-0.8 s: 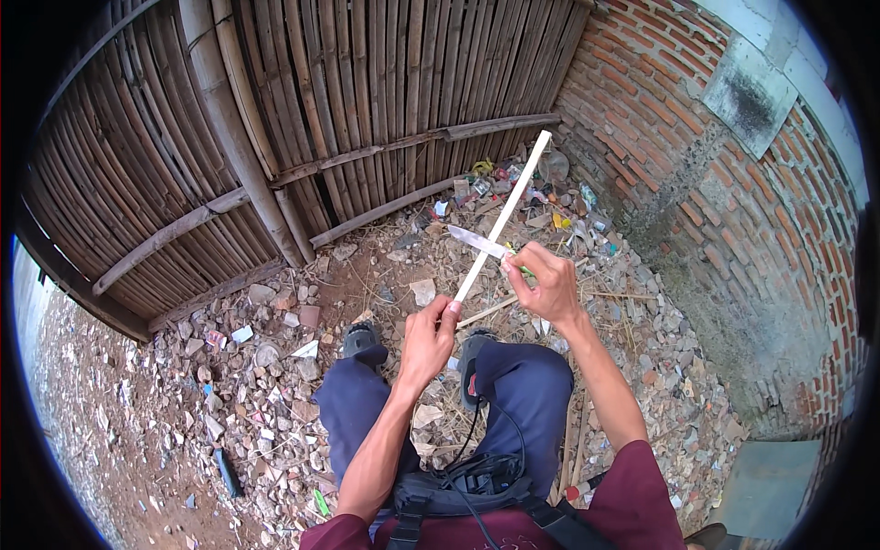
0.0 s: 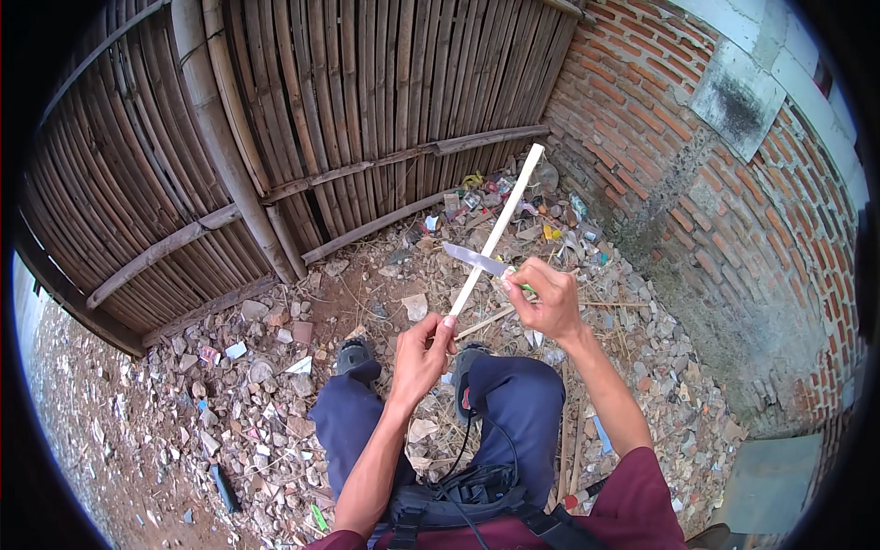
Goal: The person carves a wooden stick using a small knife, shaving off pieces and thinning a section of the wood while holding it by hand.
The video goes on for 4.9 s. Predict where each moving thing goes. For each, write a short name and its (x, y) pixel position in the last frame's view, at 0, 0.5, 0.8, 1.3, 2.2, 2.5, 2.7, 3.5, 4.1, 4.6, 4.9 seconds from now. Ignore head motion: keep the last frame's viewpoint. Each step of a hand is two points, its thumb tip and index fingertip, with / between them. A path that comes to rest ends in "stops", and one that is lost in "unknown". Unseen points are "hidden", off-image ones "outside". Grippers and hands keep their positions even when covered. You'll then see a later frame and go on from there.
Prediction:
small knife with green handle: (496, 268) (487, 286) (491, 280) (535, 221) (476, 289) (484, 283) (502, 267) (553, 195) (523, 233) (487, 283) (480, 294)
right hand: (511, 281)/(515, 282) (504, 301)/(508, 300) (506, 295)/(510, 294) (547, 234)/(553, 239) (489, 304)/(498, 302) (497, 300)/(503, 300) (516, 285)/(521, 286) (564, 210)/(569, 211) (539, 249)/(545, 251) (506, 298)/(509, 297) (494, 311)/(497, 309)

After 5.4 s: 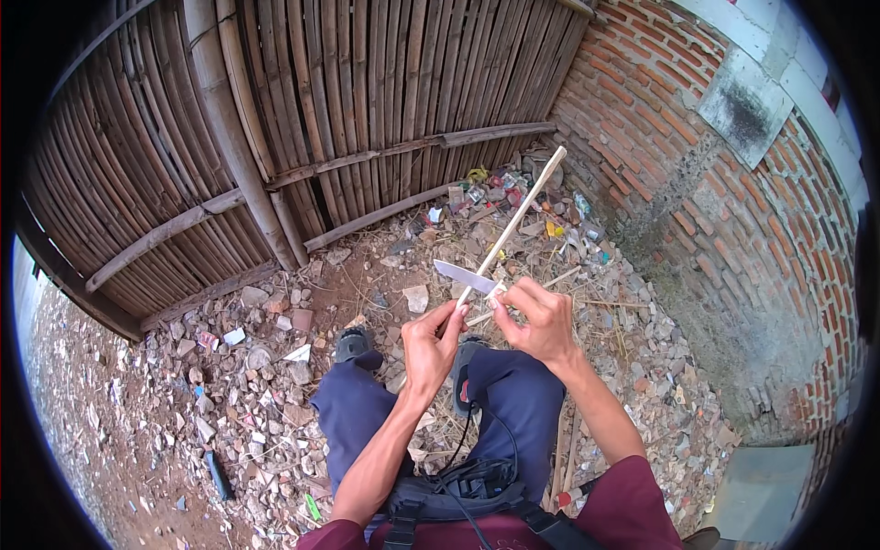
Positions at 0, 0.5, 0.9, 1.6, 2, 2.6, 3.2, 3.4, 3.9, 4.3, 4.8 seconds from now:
pale wooden stick: (505, 236) (511, 236) (517, 245) (507, 236) (513, 246) (519, 247) (550, 267) (552, 276) (547, 252) (543, 229) (495, 268)
small knife with green handle: (488, 286) (511, 258) (565, 194) (648, 167) (609, 217) (594, 148) (652, 177) (718, 207) (605, 320) (618, 325) (606, 354)
left hand: (461, 310)/(462, 303) (466, 311)/(467, 302) (470, 315)/(469, 306) (465, 309)/(469, 311) (467, 317)/(471, 318) (468, 318)/(472, 318) (493, 325)/(496, 328) (495, 329)/(496, 334) (492, 307)/(493, 311) (483, 280)/(481, 284) (456, 282)/(450, 278)
right hand: (501, 303)/(502, 301) (520, 278)/(523, 277) (572, 212)/(575, 214) (652, 181)/(654, 187) (583, 224)/(591, 209) (575, 161)/(572, 162) (617, 188)/(616, 186) (690, 196)/(686, 192) (595, 326)/(602, 320) (608, 336)/(609, 324) (597, 365)/(596, 352)

